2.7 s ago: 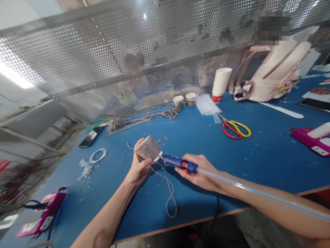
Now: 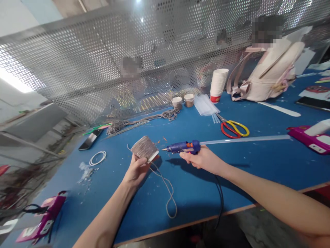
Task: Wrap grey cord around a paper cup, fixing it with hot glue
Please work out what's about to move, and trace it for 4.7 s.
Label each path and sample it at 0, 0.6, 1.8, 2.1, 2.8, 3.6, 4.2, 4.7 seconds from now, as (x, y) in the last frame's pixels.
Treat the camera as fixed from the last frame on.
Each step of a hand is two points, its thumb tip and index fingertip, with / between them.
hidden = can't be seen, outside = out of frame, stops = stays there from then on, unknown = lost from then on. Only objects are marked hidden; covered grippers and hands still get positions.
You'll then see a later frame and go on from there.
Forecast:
cord-wrapped paper cup: (145, 149) (147, 148) (156, 154) (157, 154) (157, 155) stops
grey cord: (168, 186) (168, 185) (172, 174) (172, 174) (173, 173) (174, 170) stops
left hand: (148, 157)/(144, 142) (154, 156)/(141, 142) (162, 164)/(151, 146) (162, 164)/(152, 146) (160, 164)/(154, 146) (158, 166)/(154, 146) stops
right hand: (179, 155)/(187, 162) (186, 150)/(187, 146) (169, 163)/(170, 169) (169, 162)/(169, 166) stops

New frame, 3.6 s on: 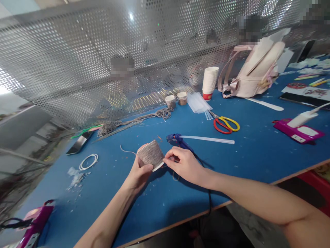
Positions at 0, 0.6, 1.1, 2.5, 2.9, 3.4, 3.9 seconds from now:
grey cord: (170, 169) (170, 168) (171, 168) (166, 163) stops
left hand: (153, 165)/(149, 146) (151, 167)/(147, 145) (152, 167)/(149, 146) (151, 167)/(149, 146) (150, 165)/(152, 148) (150, 165)/(150, 145) (152, 164)/(143, 142)

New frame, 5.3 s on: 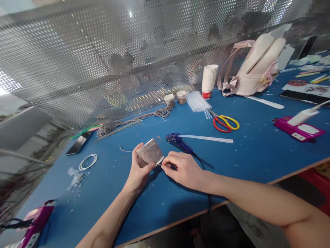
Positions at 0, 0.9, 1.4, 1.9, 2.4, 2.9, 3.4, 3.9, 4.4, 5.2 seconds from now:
cord-wrapped paper cup: (151, 153) (153, 155) (146, 151) (145, 149) (144, 149) stops
blue hot glue gun: (176, 140) (176, 140) (176, 140) (176, 140) (175, 137) (171, 155) (168, 160) stops
grey cord: (161, 166) (161, 167) (158, 168) (168, 170) stops
left hand: (156, 163)/(143, 144) (160, 167)/(146, 144) (153, 160)/(138, 142) (150, 161)/(135, 139) (152, 159)/(136, 139) (149, 155)/(131, 140) (151, 155)/(131, 143) (151, 155)/(132, 142) (150, 156)/(132, 141) (148, 159)/(132, 140)
right hand: (163, 165)/(164, 170) (163, 166)/(166, 167) (165, 188)/(162, 180) (193, 147)/(192, 142) (178, 142)/(175, 143) (172, 159)/(178, 162) (172, 163)/(175, 164) (173, 162)/(176, 163) (173, 163)/(178, 164) (172, 164)/(181, 166)

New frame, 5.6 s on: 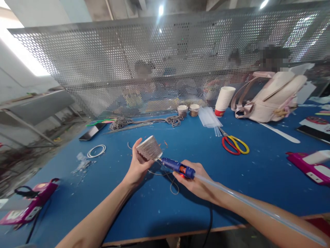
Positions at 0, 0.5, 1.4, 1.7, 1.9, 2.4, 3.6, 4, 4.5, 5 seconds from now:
blue hot glue gun: (177, 167) (178, 166) (179, 165) (182, 159) (181, 160) (185, 150) (181, 161) (186, 148) (187, 146) (186, 148)
left hand: (155, 160)/(142, 140) (155, 159)/(143, 140) (151, 161)/(144, 139) (148, 161)/(146, 140) (148, 163)/(147, 140) (147, 158)/(141, 138) (149, 161)/(141, 137) (149, 160)/(141, 137) (156, 158)/(143, 137) (159, 160)/(145, 138)
right hand: (175, 173)/(181, 177) (176, 173)/(181, 176) (176, 170)/(185, 175) (179, 165)/(186, 175) (177, 166)/(185, 176) (182, 156)/(185, 167) (178, 166)/(188, 173) (182, 150)/(184, 161) (186, 151)/(187, 149) (180, 175)/(180, 167)

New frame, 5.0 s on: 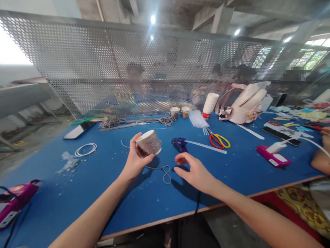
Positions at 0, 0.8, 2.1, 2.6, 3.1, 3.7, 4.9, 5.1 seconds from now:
cord-wrapped paper cup: (149, 143) (154, 151) (154, 154) stops
grey cord: (164, 170) (163, 163) stops
left hand: (156, 154)/(142, 135) (159, 161)/(149, 145) (158, 162)/(151, 146) (156, 163)/(149, 145) (155, 163)/(147, 142) (155, 160)/(145, 139) (157, 161)/(149, 145) (156, 160)/(148, 143)
right hand: (175, 168)/(175, 161) (164, 161)/(164, 164) (166, 162)/(167, 165) (166, 162)/(166, 165) (165, 163)/(166, 165) (163, 162)/(163, 157) (165, 161)/(165, 165) (165, 162)/(166, 166)

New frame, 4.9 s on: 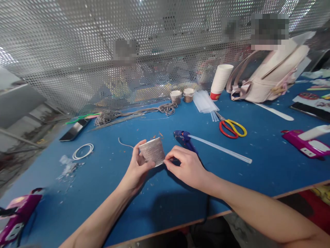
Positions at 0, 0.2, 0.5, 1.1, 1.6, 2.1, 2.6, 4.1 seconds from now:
cord-wrapped paper cup: (153, 152) (153, 152) (154, 152) (153, 153) (153, 153) (138, 144) (138, 142) (119, 140)
blue hot glue gun: (183, 138) (183, 138) (183, 138) (183, 138) (183, 138) (183, 138) (182, 137) (167, 140)
grey cord: (164, 163) (164, 163) (164, 163) (163, 164) (161, 164) (154, 180) (152, 174) (137, 167)
left hand: (156, 162)/(146, 142) (155, 161)/(145, 140) (159, 165)/(148, 141) (158, 163)/(147, 141) (160, 166)/(146, 141) (146, 155)/(126, 136) (145, 155)/(128, 134) (127, 146)/(112, 138)
right hand: (166, 159)/(166, 165) (166, 161)/(167, 165) (166, 162)/(167, 166) (164, 162)/(168, 166) (164, 161)/(168, 166) (191, 216)/(183, 201) (181, 144)/(180, 139) (163, 147)/(162, 147)

